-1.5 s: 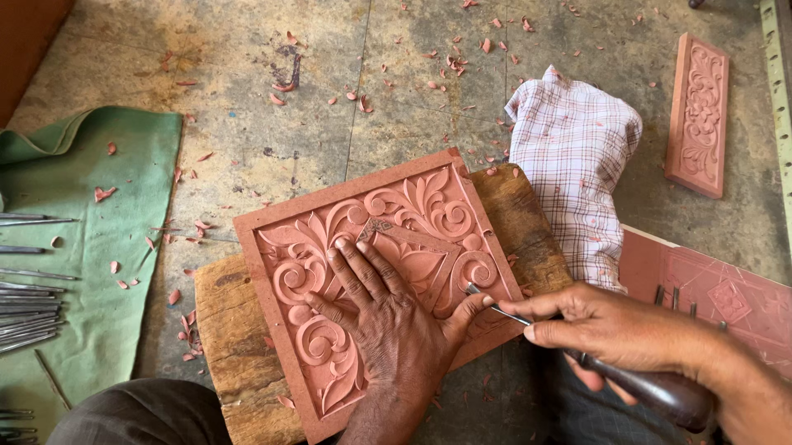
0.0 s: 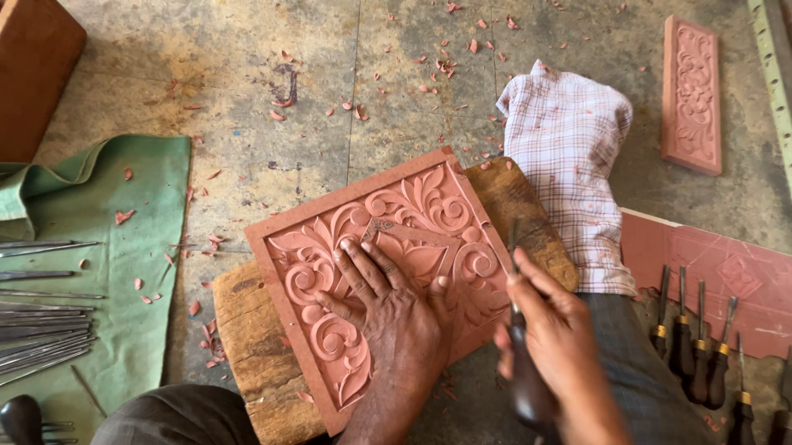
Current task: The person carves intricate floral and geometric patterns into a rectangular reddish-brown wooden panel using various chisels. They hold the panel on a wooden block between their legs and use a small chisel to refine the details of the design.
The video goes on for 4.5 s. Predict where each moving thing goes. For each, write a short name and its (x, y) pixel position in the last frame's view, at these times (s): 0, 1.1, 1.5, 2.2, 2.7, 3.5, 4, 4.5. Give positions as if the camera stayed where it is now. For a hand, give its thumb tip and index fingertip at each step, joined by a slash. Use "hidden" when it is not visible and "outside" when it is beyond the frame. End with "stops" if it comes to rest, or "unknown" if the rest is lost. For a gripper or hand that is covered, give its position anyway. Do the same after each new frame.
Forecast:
dark-handled carving chisel: (522, 346) (524, 378) (462, 363) (552, 377) (535, 377) (447, 350) (497, 375) (552, 370)
left hand: (443, 273)/(362, 246) (464, 276)/(361, 247) (435, 276)/(364, 243) (481, 291)/(354, 235) (475, 288)/(352, 232) (461, 270)/(350, 214) (465, 286)/(354, 223) (478, 294)/(350, 226)
right hand: (514, 287)/(518, 251) (485, 328)/(477, 300) (456, 313)/(459, 290) (503, 333)/(490, 300) (491, 332)/(487, 303) (449, 306)/(461, 281) (479, 324)/(484, 290) (503, 329)/(488, 300)

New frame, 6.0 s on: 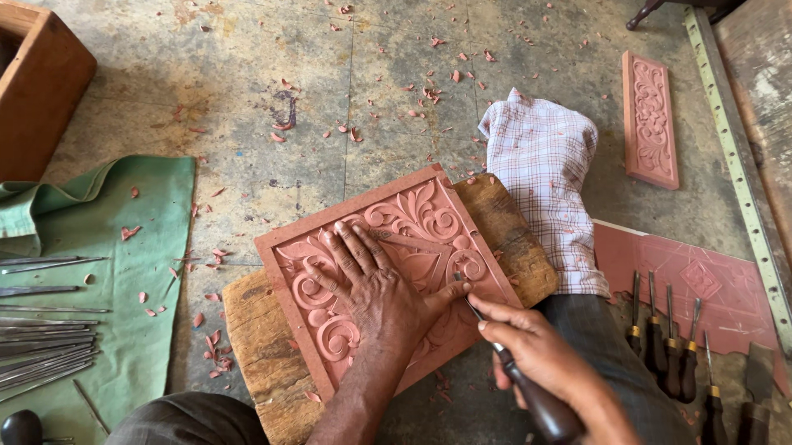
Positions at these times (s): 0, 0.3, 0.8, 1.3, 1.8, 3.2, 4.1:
dark-handled carving chisel: (512, 368) (506, 367) (440, 351) (468, 374) (462, 357) (523, 360) (517, 361)
left hand: (467, 290)/(350, 230) (464, 286)/(351, 226) (452, 271)/(351, 229) (457, 280)/(356, 228) (455, 277)/(353, 232) (463, 287)/(353, 252) (460, 285)/(353, 250)
right hand: (481, 326)/(474, 298) (477, 321)/(472, 295) (445, 312)/(451, 284) (458, 324)/(458, 296) (455, 313)/(458, 292) (485, 323)/(468, 300) (482, 322)/(467, 301)

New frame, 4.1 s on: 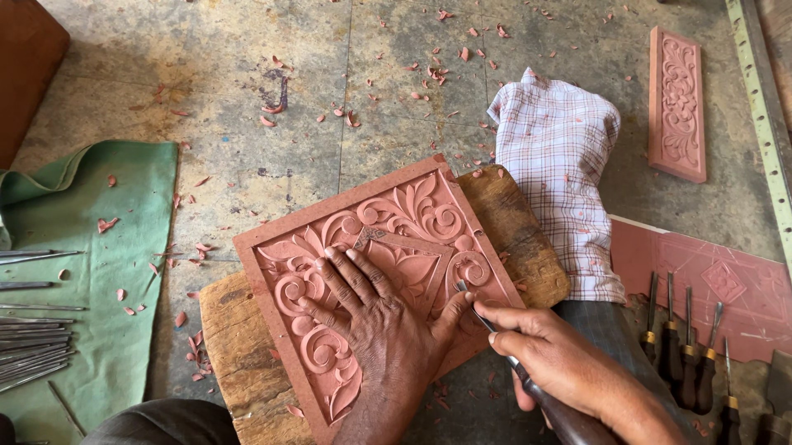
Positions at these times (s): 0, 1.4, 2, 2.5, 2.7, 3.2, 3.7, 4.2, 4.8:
large carved reddish-brown panel: (381, 297) (402, 282) (405, 276) (404, 282) (412, 288) (407, 301) (411, 303) (407, 322) (402, 331)
dark-handled carving chisel: (530, 381) (502, 391) (497, 338) (521, 270) (506, 256) (490, 250) (483, 258) (484, 263) (475, 300)
worn wooden support block: (515, 230) (515, 230) (508, 220) (450, 171) (392, 159) (307, 249) stops
left hand: (468, 296)/(349, 255) (351, 280)/(269, 223) (249, 276)/(251, 277) (301, 382)/(296, 390) (306, 365)/(291, 379) (321, 289)/(244, 259) (321, 284)/(278, 274) (339, 318)/(251, 291) (346, 293)/(239, 279)
right hand: (491, 337)/(475, 308) (489, 399)/(488, 410) (493, 308)/(480, 319) (512, 247)/(501, 251) (491, 234)/(487, 246) (472, 229)/(473, 246) (464, 236)/(474, 259) (463, 241)/(466, 258) (466, 308)/(448, 300)

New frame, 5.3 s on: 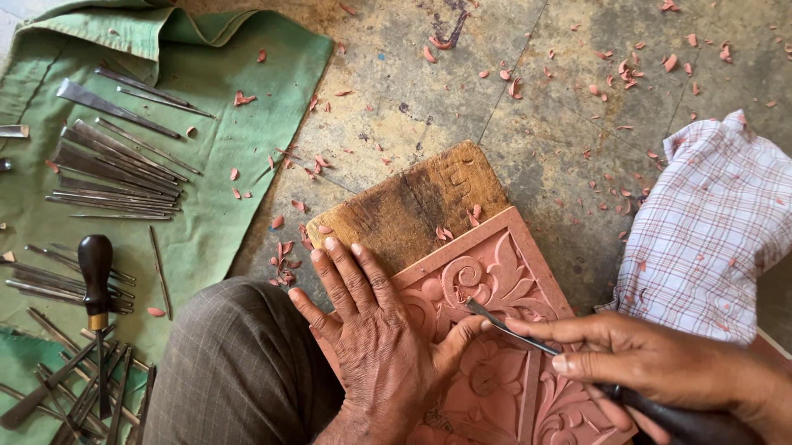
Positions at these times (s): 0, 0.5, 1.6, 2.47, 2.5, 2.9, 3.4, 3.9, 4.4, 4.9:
dark-handled carving chisel: (600, 383) (584, 386) (558, 393) (530, 362) (540, 359) (559, 383) (559, 376) (494, 368) (548, 379) (570, 375)
left hand: (482, 323)/(352, 251) (477, 320)/(357, 246) (491, 323)/(357, 245) (470, 305)/(361, 243) (470, 307)/(360, 245) (491, 321)/(360, 248) (487, 312)/(363, 242) (457, 295)/(367, 239) (489, 320)/(361, 242) (486, 314)/(361, 243)
right hand: (564, 364)/(525, 330) (550, 372)/(510, 336) (540, 387)/(506, 343) (515, 356)/(506, 300) (522, 346)/(510, 290) (548, 387)/(514, 350) (550, 377)/(514, 341) (489, 400)/(486, 340) (542, 385)/(505, 344) (551, 368)/(513, 337)

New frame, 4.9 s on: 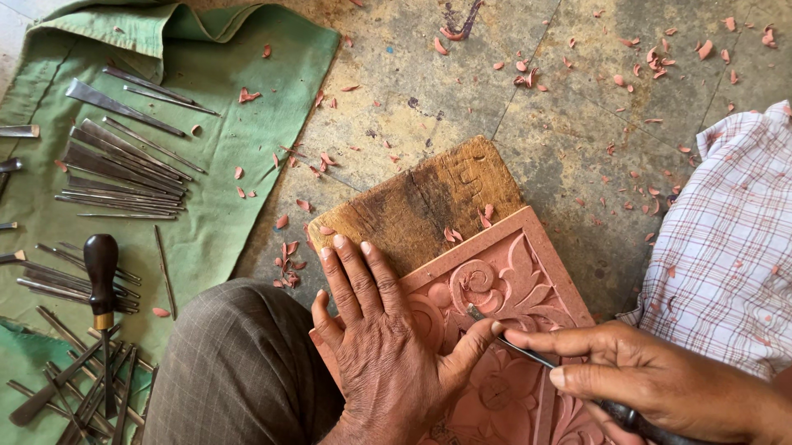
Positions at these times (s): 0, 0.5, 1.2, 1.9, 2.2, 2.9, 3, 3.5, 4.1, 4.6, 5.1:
large carved reddish-brown panel: (485, 358) (485, 354) (489, 370) (480, 367) (481, 370) (479, 374) (477, 375) (474, 367) (469, 375) (470, 369) (472, 377)
dark-handled carving chisel: (582, 388) (510, 373) (493, 373) (523, 383) (508, 379) (476, 379) (493, 383) (505, 381) (485, 392) (497, 393) (521, 405)
left hand: (492, 324)/(361, 246) (474, 311)/(362, 244) (468, 312)/(361, 248) (472, 317)/(356, 246) (465, 316)/(356, 250) (456, 305)/(360, 248) (461, 314)/(359, 249) (462, 310)/(357, 244) (451, 306)/(359, 247) (458, 306)/(361, 244) (440, 309)/(359, 247)
right hand: (561, 381)/(522, 344) (520, 404)/(496, 354) (487, 394)/(480, 336) (519, 398)/(491, 342) (507, 395)/(481, 338) (460, 380)/(465, 319) (481, 390)/(475, 323) (493, 385)/(476, 326) (464, 372)/(467, 314) (477, 374)/(466, 310) (504, 384)/(500, 315)

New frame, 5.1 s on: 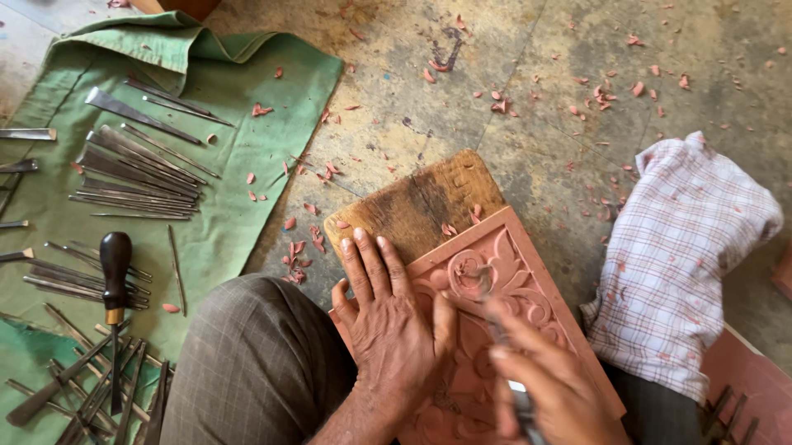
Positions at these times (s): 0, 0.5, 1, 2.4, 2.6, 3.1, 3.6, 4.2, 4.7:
large carved reddish-brown panel: (474, 344) (476, 329) (480, 328) (475, 332) (476, 331) (474, 330) (473, 338) (478, 333) (481, 332)
dark-handled carving chisel: (511, 371) (522, 360) (536, 360) (473, 353) (489, 358) (483, 354) (453, 354) (508, 362) (513, 361)
left hand: (444, 290)/(375, 239) (477, 298)/(375, 236) (478, 300)/(378, 236) (458, 289)/(377, 235) (462, 291)/(377, 236) (459, 288)/(377, 235) (447, 281)/(376, 238) (442, 294)/(384, 241) (444, 294)/(383, 242)
right hand: (498, 351)/(488, 301) (517, 365)/(487, 330) (525, 359)/(494, 329) (469, 362)/(457, 314) (490, 363)/(469, 323) (480, 358)/(461, 318) (446, 346)/(446, 301) (504, 373)/(500, 318) (506, 368)/(508, 330)

